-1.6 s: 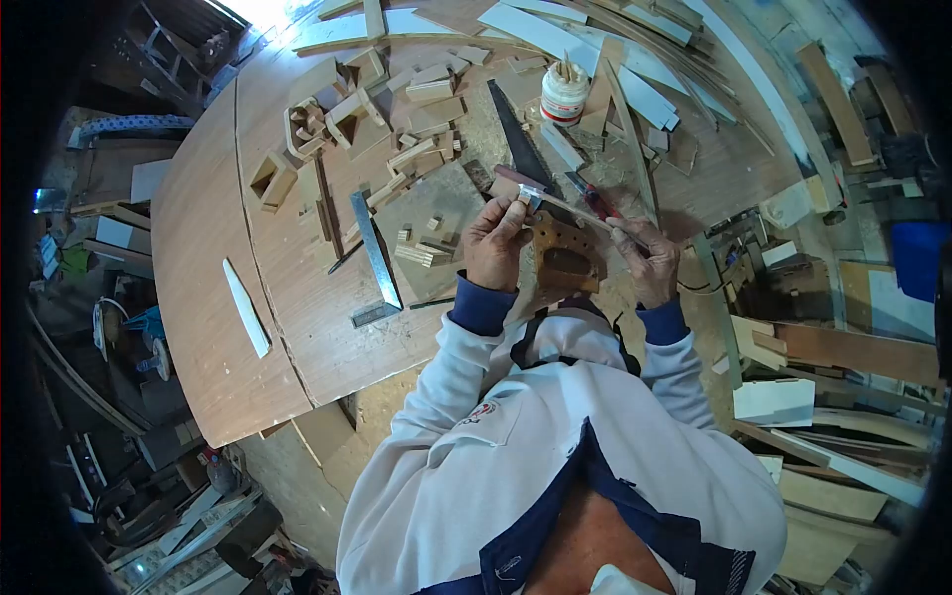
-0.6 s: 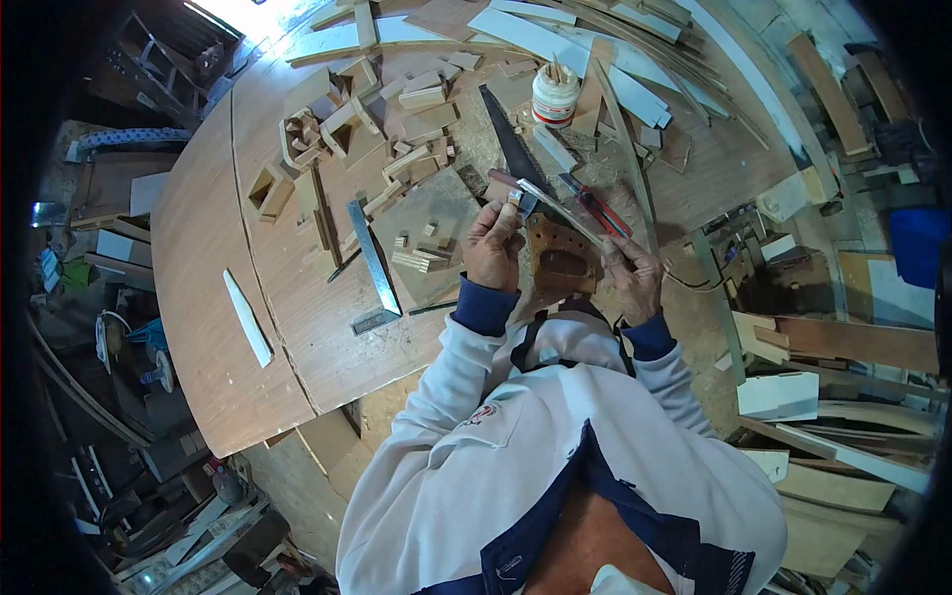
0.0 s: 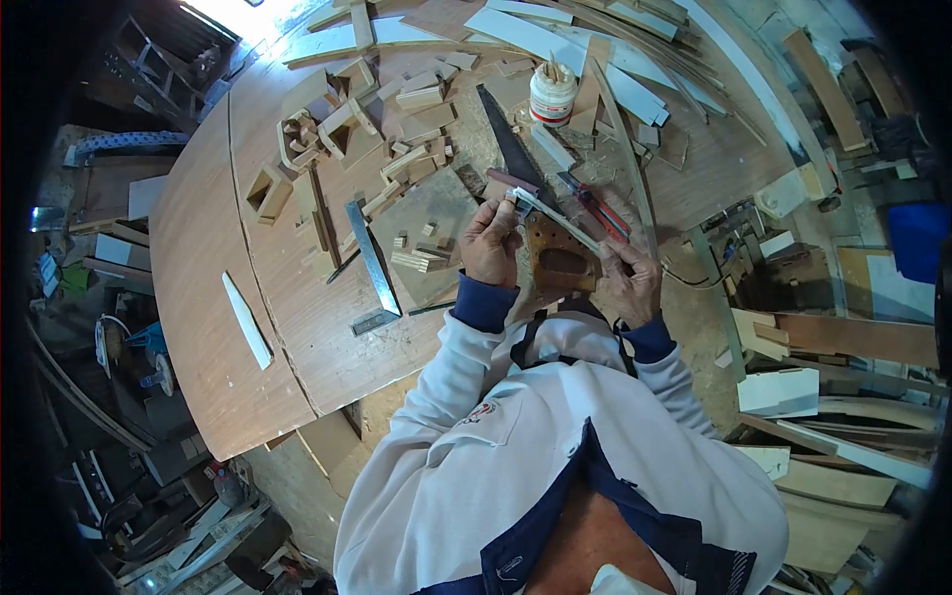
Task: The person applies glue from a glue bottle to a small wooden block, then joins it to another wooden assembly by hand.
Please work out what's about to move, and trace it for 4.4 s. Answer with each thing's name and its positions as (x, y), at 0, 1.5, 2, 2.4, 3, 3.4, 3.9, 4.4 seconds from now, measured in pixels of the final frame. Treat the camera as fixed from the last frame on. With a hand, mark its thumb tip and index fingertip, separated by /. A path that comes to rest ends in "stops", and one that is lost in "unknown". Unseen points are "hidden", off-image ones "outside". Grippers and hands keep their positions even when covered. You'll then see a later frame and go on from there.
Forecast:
thin wooden glue applicator stick: (565, 225) (584, 202) (566, 211) (565, 218) (578, 213) (571, 217) (573, 208) (583, 197)
right hand: (604, 249)/(602, 244) (623, 229)/(622, 215) (601, 237)/(601, 224) (602, 250)/(600, 235) (617, 243)/(617, 228) (617, 244)/(616, 233) (620, 236)/(619, 224) (628, 229)/(627, 214)

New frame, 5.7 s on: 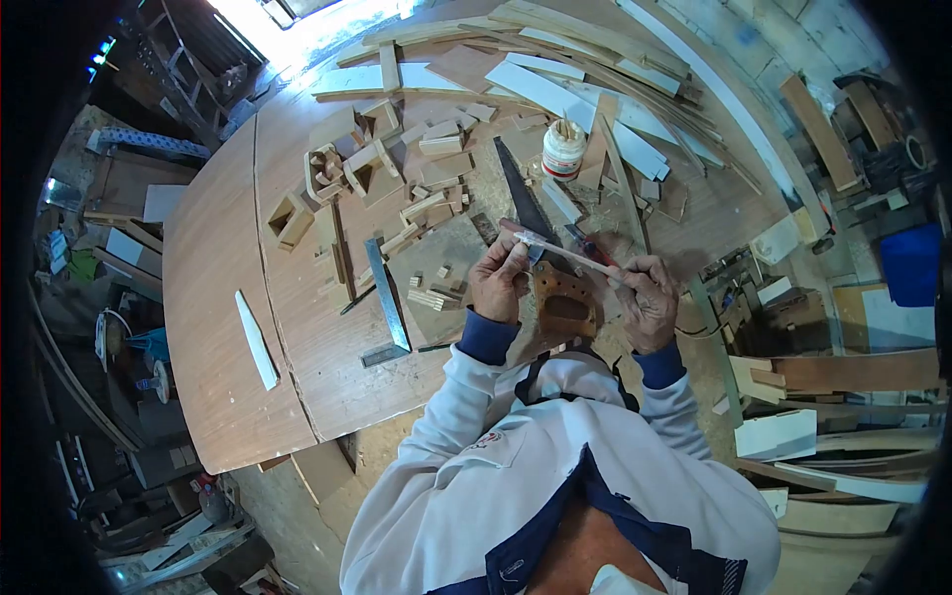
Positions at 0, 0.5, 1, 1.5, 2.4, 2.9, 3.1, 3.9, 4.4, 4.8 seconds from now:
thin wooden glue applicator stick: (574, 257) (603, 217) (584, 125) (562, 125) (569, 131) stops
small wooden block: (525, 239) (507, 246) (459, 278) (392, 301) (382, 319) (391, 307) (397, 302) (411, 301) stops
left hand: (519, 249)/(525, 246) (498, 255)/(505, 245) (457, 294)/(454, 281) (395, 310)/(389, 297) (383, 326)/(379, 319) (394, 313)/(391, 304) (400, 311)/(396, 300) (413, 308)/(408, 297) (418, 313)/(411, 290) (427, 314)/(405, 290)
right hand: (618, 280)/(616, 267) (631, 240)/(627, 226) (612, 117)/(606, 115) (565, 122)/(552, 104) (457, 308)/(464, 291) stops

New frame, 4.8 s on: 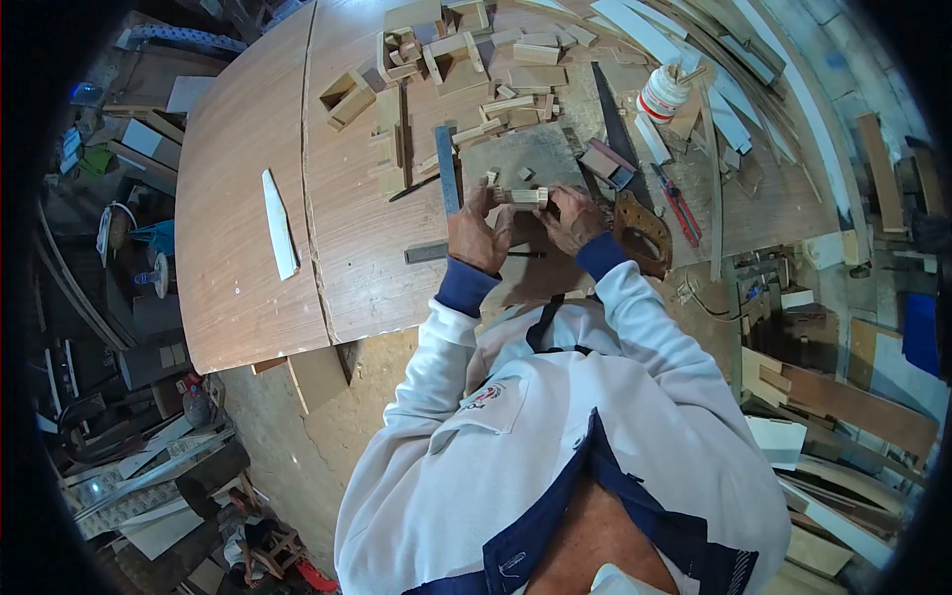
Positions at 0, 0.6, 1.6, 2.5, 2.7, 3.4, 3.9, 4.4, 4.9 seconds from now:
small wooden block: (497, 195) (501, 194) (521, 170) (528, 184) (530, 183) (532, 186) (525, 176) (520, 168) (525, 166)
small wooden frame assembly: (521, 196) (522, 197) (537, 198) (539, 210) (541, 210) (544, 212) (541, 207) (540, 196) (543, 195)
left hand: (509, 211)/(489, 179) (506, 207)/(494, 185) (523, 190)/(520, 174) (531, 194)/(535, 185) (532, 196)/(536, 186) (536, 196)/(539, 190) (526, 194)/(532, 187) (523, 185)/(518, 171) (526, 188)/(509, 171)
right hand: (538, 209)/(542, 195) (540, 210)/(543, 195) (532, 231)/(537, 222) (540, 184)/(537, 173) (543, 185)/(540, 173) (548, 185)/(544, 174) (569, 192)/(576, 152) (547, 217)/(546, 198) (550, 215)/(547, 196)

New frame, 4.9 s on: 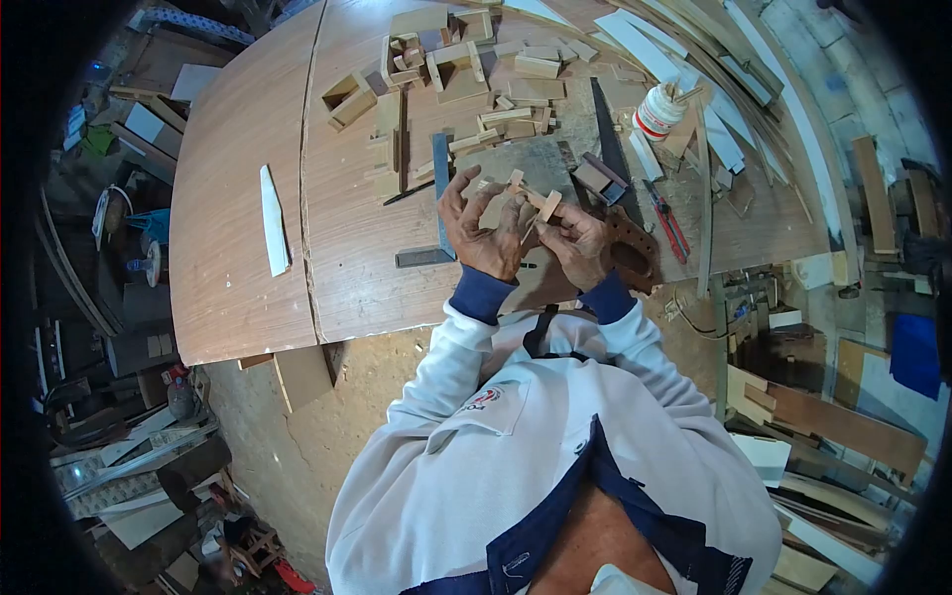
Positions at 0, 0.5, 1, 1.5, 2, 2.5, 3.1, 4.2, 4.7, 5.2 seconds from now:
small wooden frame assembly: (534, 205) (538, 209) (540, 208) (541, 205) (540, 210) (537, 211) (538, 212) (535, 227) stops
left hand: (518, 198)/(502, 181) (520, 205)/(512, 178) (517, 207)/(518, 180) (515, 211)/(508, 177) (521, 204)/(518, 179) (516, 206)/(512, 192) (518, 208)/(509, 185) (519, 211)/(521, 198) stops

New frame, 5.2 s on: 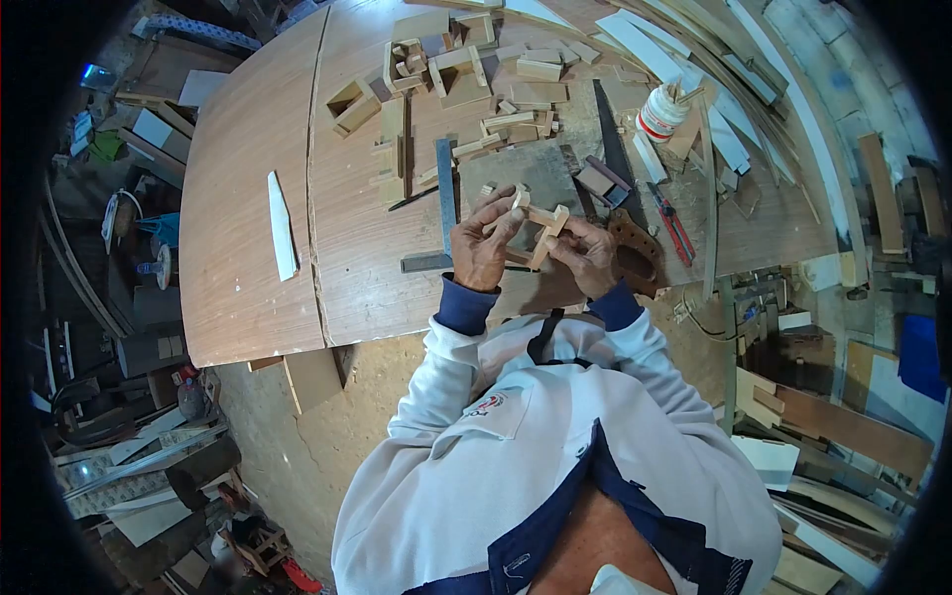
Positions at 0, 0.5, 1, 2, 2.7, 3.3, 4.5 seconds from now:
small wooden block: (521, 196) (558, 172) (564, 161) hidden hidden hidden hidden
small wooden frame assembly: (537, 231) (550, 209) (543, 194) (523, 190) (529, 207) (511, 210) (506, 208)
left hand: (519, 215)/(520, 200) (523, 241)/(502, 199) (537, 229)/(505, 193) (500, 212)/(469, 161) (499, 207)/(501, 153) (483, 202)/(497, 149) (496, 211)/(465, 163)
right hand: (549, 240)/(545, 225) (566, 221)/(560, 206) (562, 206)/(556, 195) (580, 212)/(575, 204) (565, 208)/(562, 192) (547, 221)/(544, 205) (550, 206)/(549, 197)

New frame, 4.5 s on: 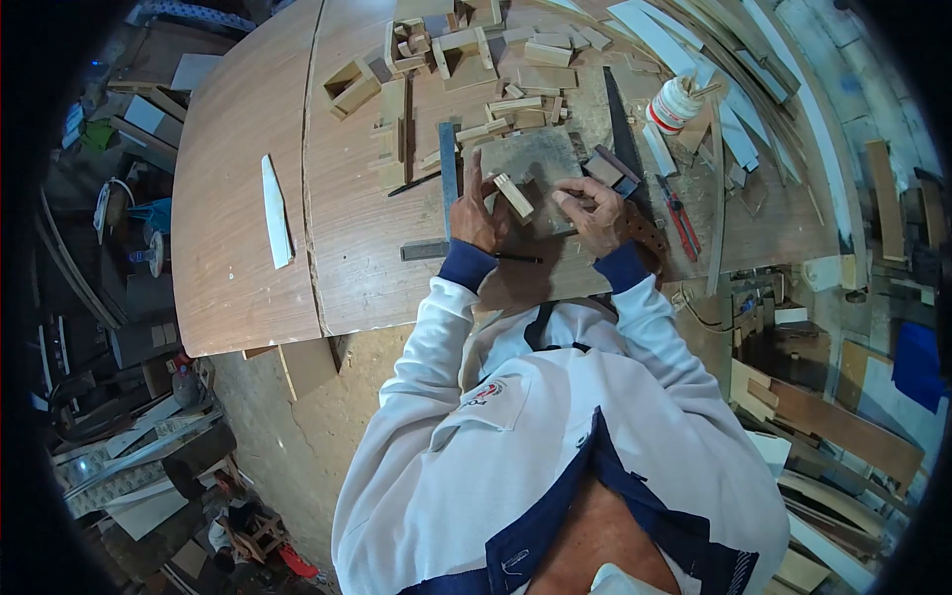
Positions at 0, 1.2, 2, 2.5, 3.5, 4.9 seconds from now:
larger wooden frame assembly: (400, 129) (400, 129) (394, 144) (497, 110) (585, 208) (552, 183)
left hand: (502, 200)/(472, 149) (489, 204)/(459, 161) (485, 205)/(456, 167) (485, 205)/(455, 172) (497, 196)/(471, 150) (498, 130)/(474, 110)
right hand: (561, 197)/(559, 188) (443, 126)/(430, 116) (407, 140)/(396, 140) (516, 126)/(514, 121) (604, 194)/(591, 192) (551, 178)/(558, 161)

